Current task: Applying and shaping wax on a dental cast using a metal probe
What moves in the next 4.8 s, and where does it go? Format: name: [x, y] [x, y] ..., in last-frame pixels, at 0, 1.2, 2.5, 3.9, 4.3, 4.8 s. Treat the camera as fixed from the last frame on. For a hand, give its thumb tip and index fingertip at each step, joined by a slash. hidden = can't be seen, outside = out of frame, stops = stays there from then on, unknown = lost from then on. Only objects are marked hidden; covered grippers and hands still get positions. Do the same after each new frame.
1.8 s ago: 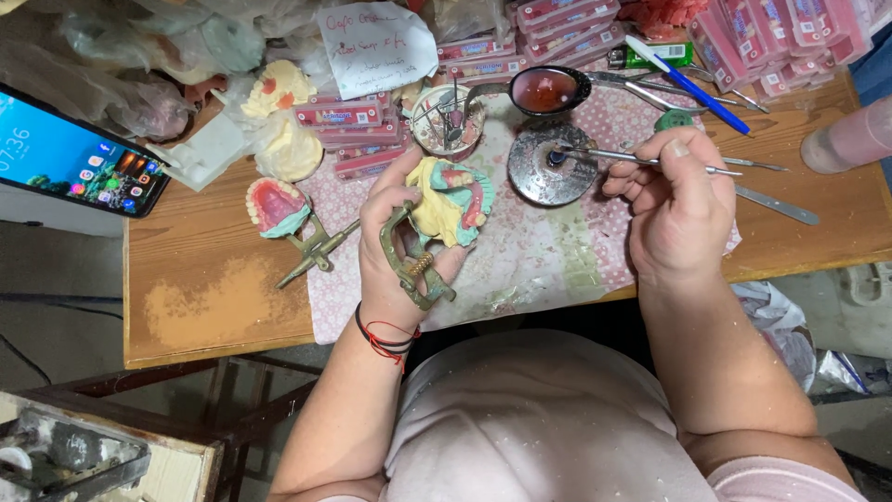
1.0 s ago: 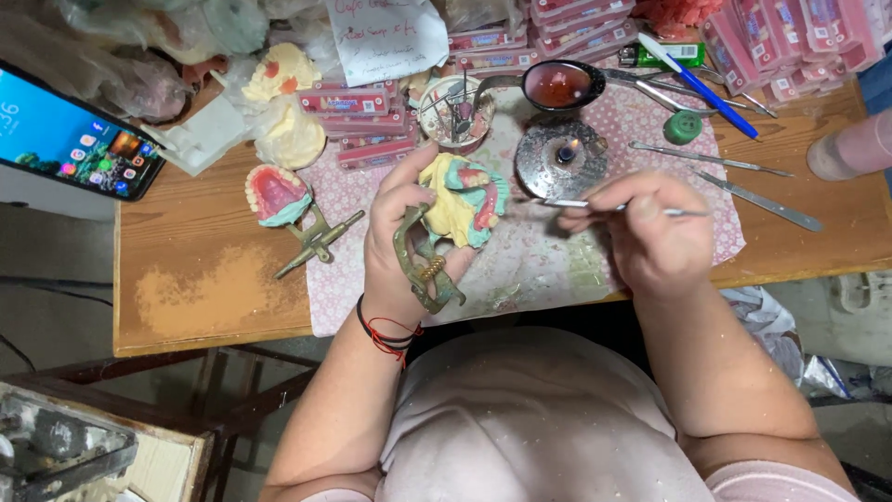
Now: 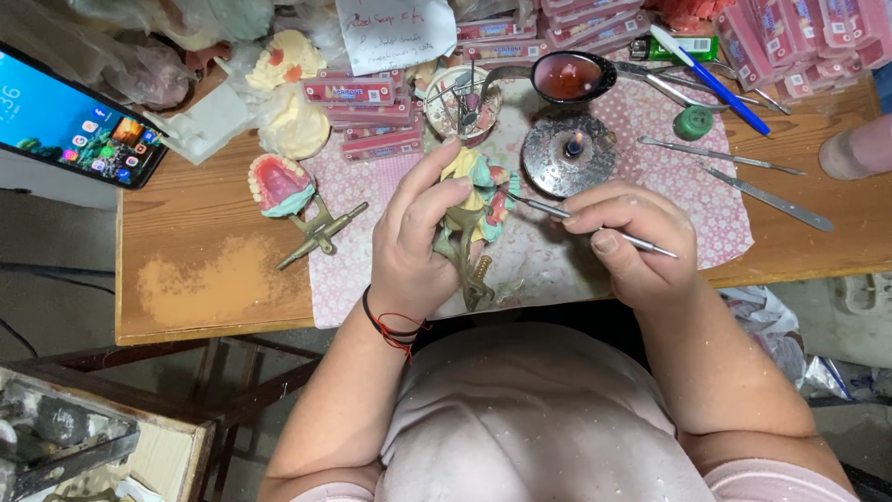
yellow and teal dental cast on brass frame: [471, 220] [462, 209] [468, 215] [443, 208] stops
metal wax probe: [588, 223] [605, 184] [582, 228] [663, 115] [577, 215] [581, 222]
left hand: [493, 228]/[468, 186] [476, 214]/[445, 162] [475, 221]/[460, 184] [464, 223]/[415, 197] [459, 223]/[417, 198] [468, 222]/[420, 195]
right hand: [592, 234]/[570, 226] [621, 172]/[592, 175] [579, 241]/[562, 226] [686, 102]/[658, 103] [605, 225]/[572, 216] [596, 233]/[565, 223]

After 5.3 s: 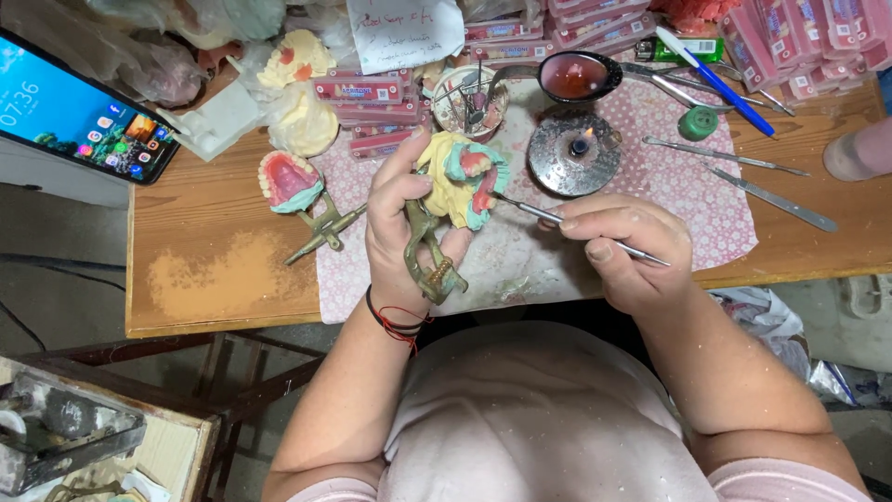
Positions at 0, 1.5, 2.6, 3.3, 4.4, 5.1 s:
metal wax probe: [581, 229] [683, 112] [589, 218] [590, 211] [589, 228] [591, 213]
left hand: [476, 212]/[426, 186] [479, 229]/[425, 168] [466, 226]/[435, 182] [470, 239]/[447, 190] [480, 216]/[432, 185] [479, 220]/[443, 171]
right hand: [591, 242]/[565, 231] [715, 101]/[683, 102] [608, 224]/[578, 216] [609, 216]/[579, 213] [612, 239]/[581, 230] [609, 228]/[576, 210]

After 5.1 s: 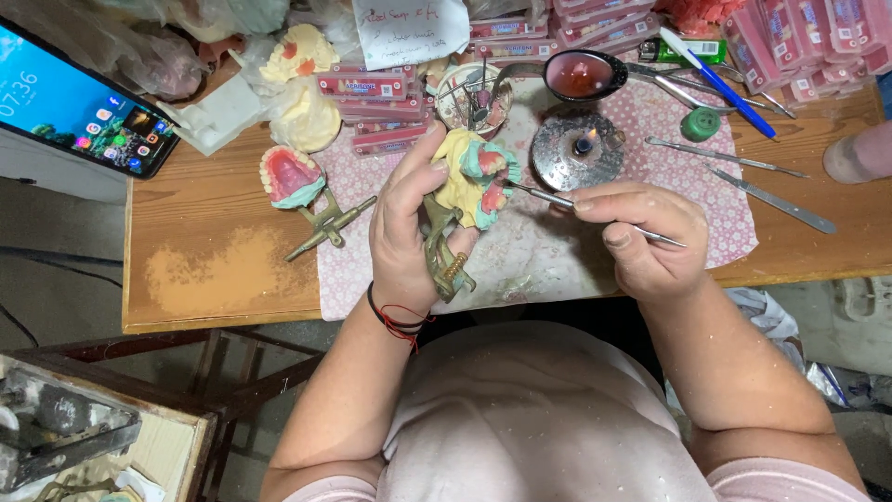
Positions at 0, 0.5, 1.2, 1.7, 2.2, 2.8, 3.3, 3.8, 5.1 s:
yellow and teal dental cast on brass frame: [457, 204] [456, 201] [452, 196] [451, 188] [450, 186] [440, 186] [447, 192] [319, 257] [161, 271]
metal wax probe: [594, 213] [586, 226] [730, 113] [743, 116] [707, 145] [675, 171] [672, 176] [652, 180] [652, 180]
left hand: [483, 219]/[447, 170] [484, 216]/[443, 168] [482, 227]/[424, 162] [480, 223]/[422, 153] [484, 218]/[422, 142] [482, 219]/[400, 131] [486, 214]/[404, 134] [391, 280]/[290, 184] [110, 326]/outside
right hand: [614, 228]/[580, 210] [606, 239]/[574, 224] [722, 102]/[694, 106] [735, 111]/[710, 108] [706, 170]/[707, 160] [671, 177]/[664, 167] [687, 172]/[685, 161] [733, 148]/[740, 176] [335, 231]/[348, 215]

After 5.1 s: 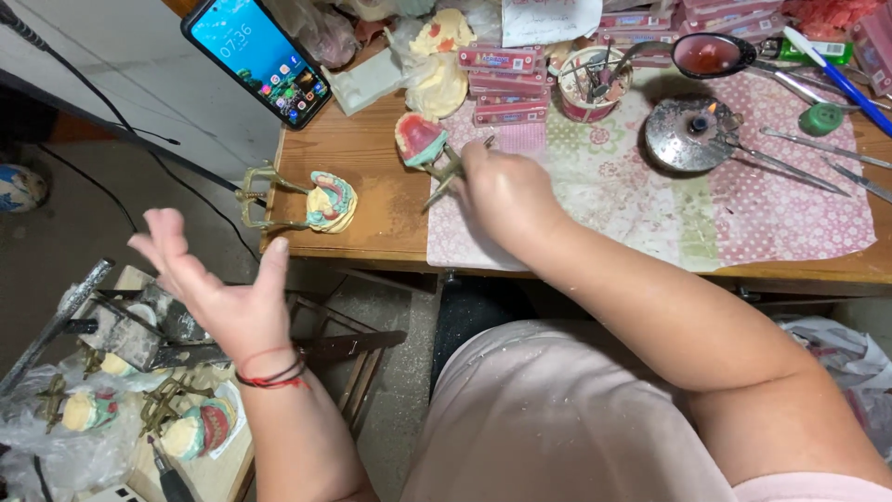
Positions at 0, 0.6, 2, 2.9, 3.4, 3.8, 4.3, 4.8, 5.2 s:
metal wax probe: [785, 167] [785, 167] [786, 153] [789, 159] [694, 254] [686, 253] [670, 257] [666, 258] [692, 253]
pink denture cast on brass arm: [431, 151] [578, 246] [584, 181] stops
left hand: [282, 237]/[170, 212] [579, 296]/[566, 215] [584, 227]/[604, 159] [577, 231]/[598, 172] [588, 231]/[601, 170] [588, 233]/[600, 169] [589, 232]/[600, 171] [593, 233]/[604, 170] [592, 236]/[607, 173]
right hand: [456, 193]/[472, 179] [568, 183]/[550, 167] [772, 141]/[756, 130] [791, 146]/[761, 130] [661, 238]/[679, 248] [653, 231]/[671, 251] [651, 229]/[663, 264] [635, 233]/[646, 247] [645, 235]/[664, 246]

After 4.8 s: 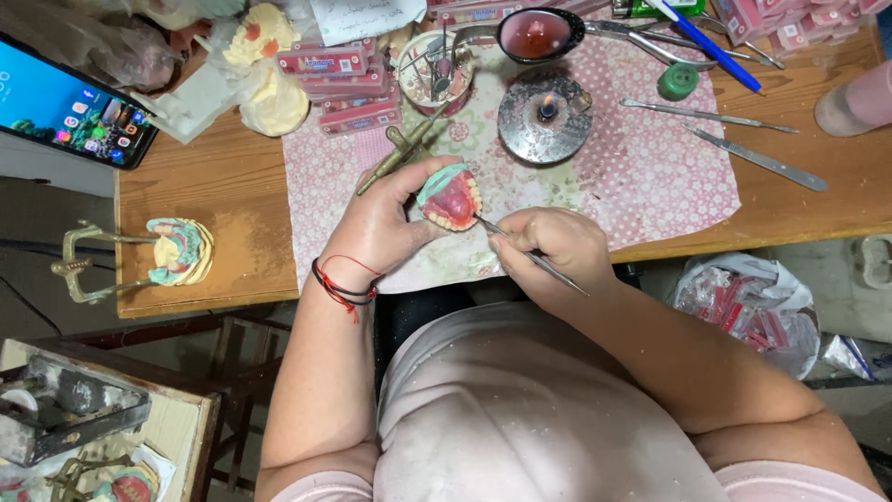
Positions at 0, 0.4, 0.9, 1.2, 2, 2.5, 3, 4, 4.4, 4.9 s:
metal wax probe: [531, 255] [552, 248] [542, 262] [530, 270] [530, 265] [534, 254] [534, 259] [524, 263] [527, 264] [517, 259]
right hand: [497, 233]/[510, 247] [505, 235]/[523, 245] [509, 238]/[524, 257] [497, 237]/[526, 271] [497, 241]/[512, 263] [495, 227]/[516, 247] [498, 236]/[515, 260] [491, 233]/[505, 259] [489, 235]/[500, 263] [488, 232]/[498, 253]

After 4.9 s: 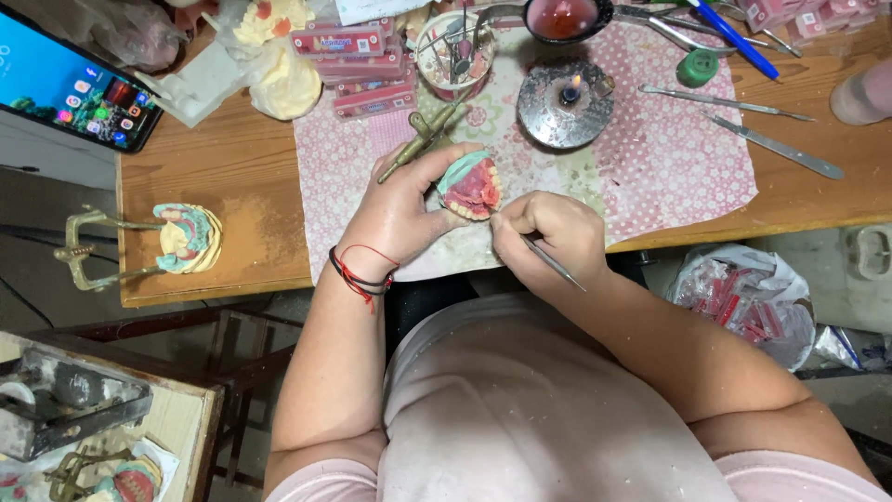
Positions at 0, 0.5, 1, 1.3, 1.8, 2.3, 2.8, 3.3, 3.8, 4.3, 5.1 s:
metal wax probe: [532, 245] [528, 238] [570, 228] [564, 234] [547, 228] [548, 213] [508, 207] [551, 178] outside outside [512, 199]
piece of pink wax: hidden hidden hidden hidden hidden hidden [456, 191] [467, 174] [560, 6] [559, 14] [559, 14]
right hand: [502, 218]/[513, 239] [499, 210]/[511, 233] [530, 219]/[557, 228] [527, 214]/[546, 229] [507, 210]/[521, 220] [490, 221]/[508, 214] [472, 201]/[489, 203] [472, 155]/[524, 168] outside outside [485, 196]/[501, 201]

